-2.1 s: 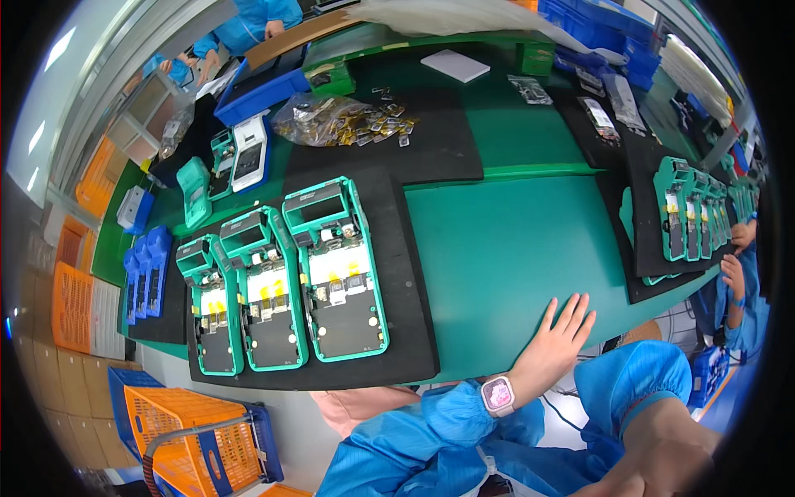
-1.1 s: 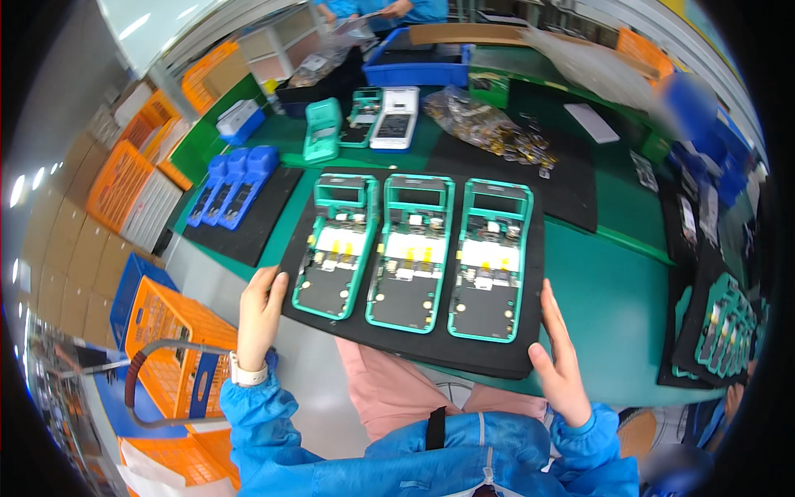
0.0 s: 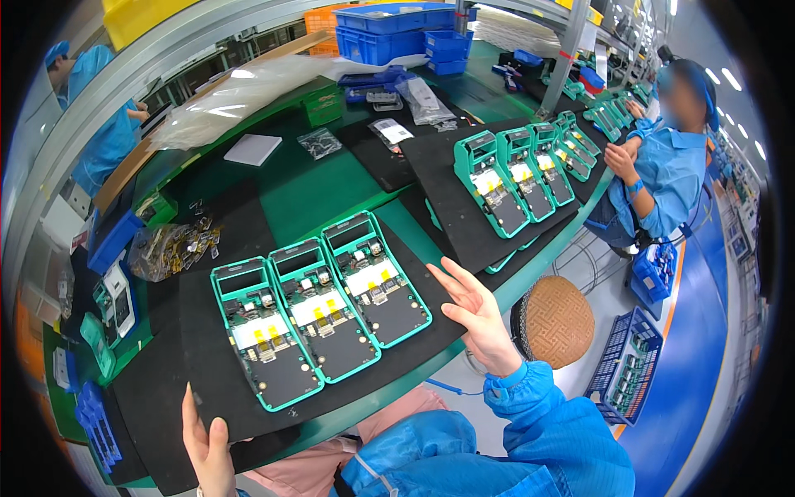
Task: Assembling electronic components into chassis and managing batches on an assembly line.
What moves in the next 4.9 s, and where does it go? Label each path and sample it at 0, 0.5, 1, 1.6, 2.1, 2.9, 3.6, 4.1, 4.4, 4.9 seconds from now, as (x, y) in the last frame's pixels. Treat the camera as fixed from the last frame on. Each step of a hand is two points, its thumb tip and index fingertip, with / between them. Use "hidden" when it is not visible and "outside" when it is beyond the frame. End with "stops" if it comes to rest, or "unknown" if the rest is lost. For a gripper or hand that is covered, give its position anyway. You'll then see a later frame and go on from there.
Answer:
black foam mat with three green housings: (320, 321) (340, 309) (364, 295) stops
left hand: (218, 419)/(194, 382) (270, 411)/(235, 367) (281, 406)/(263, 375) (365, 423)/(336, 385) (361, 409)/(337, 380) (364, 417)/(337, 387) (370, 429)/(350, 395) (349, 424)/(359, 403) (361, 425)/(362, 400) (373, 428)/(358, 396)
right hand: (443, 314)/(442, 260) (452, 322)/(443, 297) (473, 321)/(468, 298) unknown

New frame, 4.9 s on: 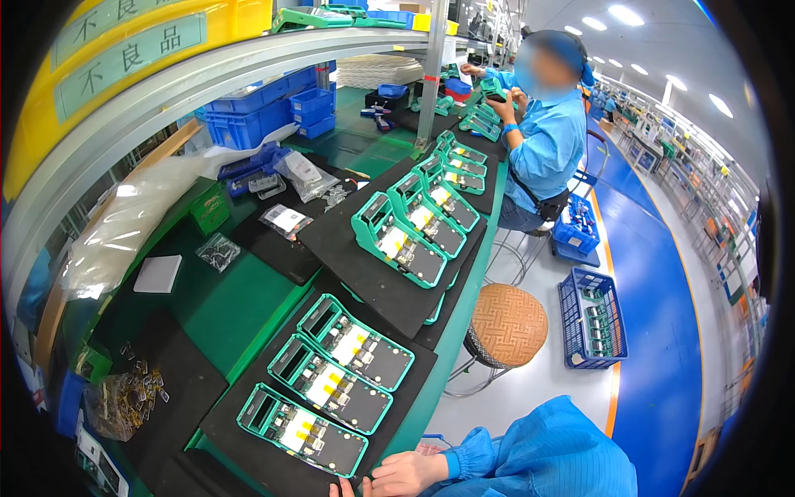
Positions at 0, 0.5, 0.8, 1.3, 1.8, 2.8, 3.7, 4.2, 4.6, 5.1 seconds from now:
stack of black foam mats: (199, 478) (199, 478) (199, 478) (199, 478) outside stops
left hand: outside/(367, 478) (392, 494)/(362, 477) (396, 488)/(366, 470) outside unknown
right hand: outside/(379, 494) outside/(374, 495) (383, 471)/(383, 467) outside outside/(263, 475) (314, 463)/(285, 431) outside/(262, 479) outside/(258, 477) outside/(256, 469) (290, 466)/(254, 431)

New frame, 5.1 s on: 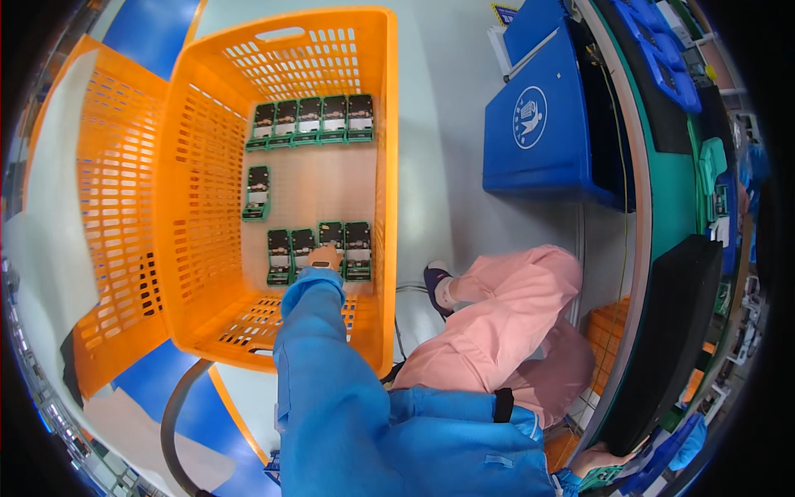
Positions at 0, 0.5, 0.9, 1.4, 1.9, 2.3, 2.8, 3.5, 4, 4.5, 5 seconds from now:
green housing with circuit board: (358, 250) (358, 250) (355, 250) (329, 166) (711, 410) (700, 418) (685, 411) (679, 410) (675, 404) (667, 399) (661, 398)
green housing with circuit board: (330, 240) (330, 240) (330, 243) (288, 174) (736, 357) (692, 407) (687, 383) (694, 364) (688, 361) (683, 358) (678, 355)
left hand: (342, 254)/(329, 253) (344, 256)/(338, 258) (343, 255)/(337, 258) (285, 158)/(281, 162) (717, 359)/(723, 346) (700, 377)/(697, 380) (687, 366)/(681, 372) (679, 374)/(681, 380) (679, 380)/(677, 386) (651, 388)/(676, 379) (641, 384)/(662, 385)
right hand: (634, 455)/(646, 437) (639, 456)/(652, 443) (632, 454)/(643, 447) (602, 448)/(612, 440) (610, 433)/(629, 416) (612, 435)/(633, 417) (608, 444)/(624, 420) (608, 447)/(623, 420) (611, 449)/(625, 422) (623, 442)/(651, 432) (620, 435)/(635, 438)

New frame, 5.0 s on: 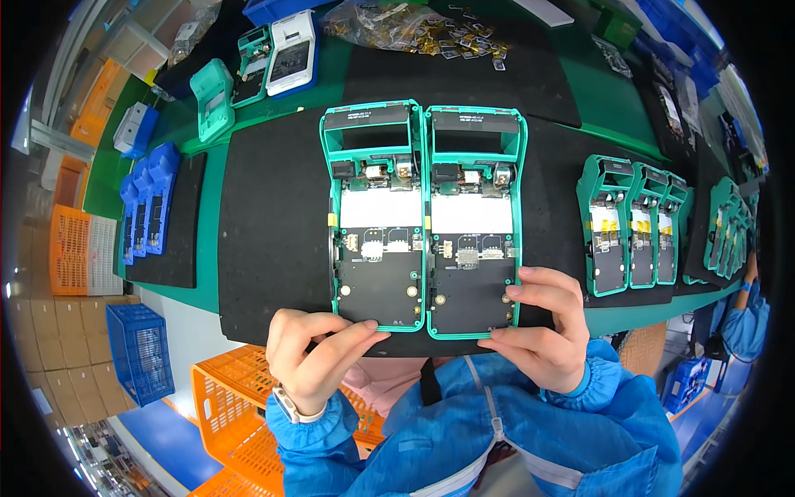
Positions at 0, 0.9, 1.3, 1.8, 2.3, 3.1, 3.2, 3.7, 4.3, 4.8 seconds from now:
green housing with circuit board: (356, 422) (356, 422) (356, 422) (356, 422) (356, 422) (356, 422) (356, 422) (356, 422) (360, 417) (342, 414)
left hand: (376, 336)/(368, 323) (286, 313)/(224, 202) (350, 149)/(357, 115) (327, 140)/(341, 123) (272, 250)/(259, 204) (344, 422)/(345, 423) (365, 414)/(363, 421) (393, 410)/(379, 417) (389, 407)/(378, 426) (356, 408)/(364, 404)
right hand: (485, 344)/(493, 335) (537, 283)/(566, 218) (501, 218)/(523, 128) (510, 191)/(524, 113) (517, 235)/(545, 146) unknown

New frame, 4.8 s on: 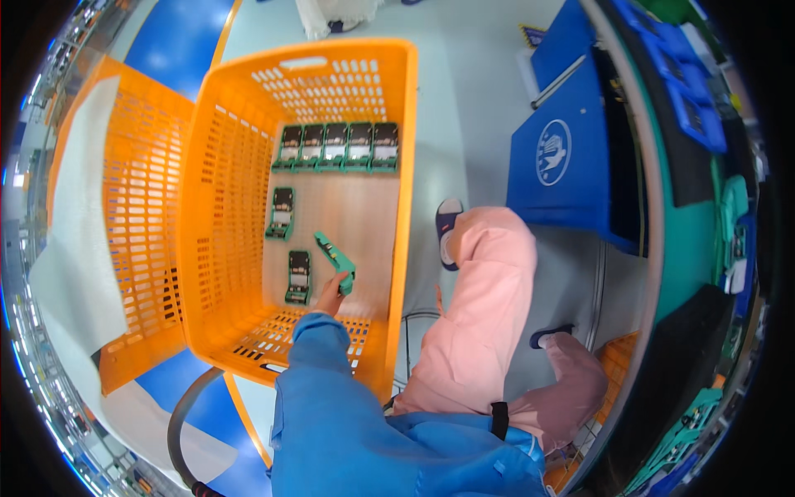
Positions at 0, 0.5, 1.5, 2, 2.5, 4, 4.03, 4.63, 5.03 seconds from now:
green housing with circuit board: (335, 261) (384, 193) (698, 374) (688, 360) (694, 344) stops
small metal bracket with yellow tape: hidden hidden hidden hidden hidden hidden hidden (708, 380) (654, 495)
left hand: (346, 275)/(348, 278) (417, 266)/(402, 193) (715, 348)/(701, 377) (698, 346)/(709, 327) (706, 335)/(714, 317) (700, 351)/(709, 349) (702, 351)/(711, 350) (705, 391)/(704, 381) outside/(651, 496)

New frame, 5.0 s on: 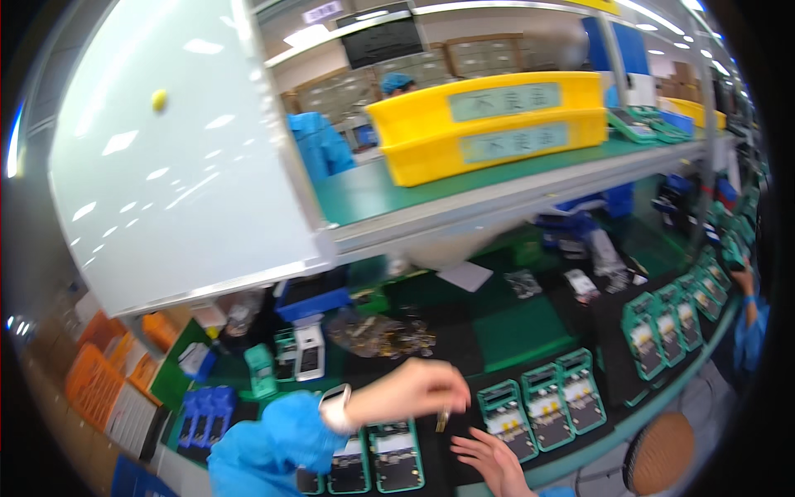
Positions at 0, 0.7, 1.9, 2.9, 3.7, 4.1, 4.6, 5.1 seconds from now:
small metal bracket with yellow tape: (442, 419) hidden hidden (428, 482) (402, 450) (404, 453) (403, 450) hidden
left hand: (461, 404)/(464, 400) (479, 475)/(488, 474) (439, 484)/(446, 483) (421, 473)/(421, 466) (402, 447)/(400, 443) (397, 453)/(401, 446) (390, 447)/(400, 435) (414, 451)/(404, 447)
right hand: (496, 446)/(470, 428) (475, 443)/(463, 461) outside/(441, 496) outside outside/(416, 491) unknown

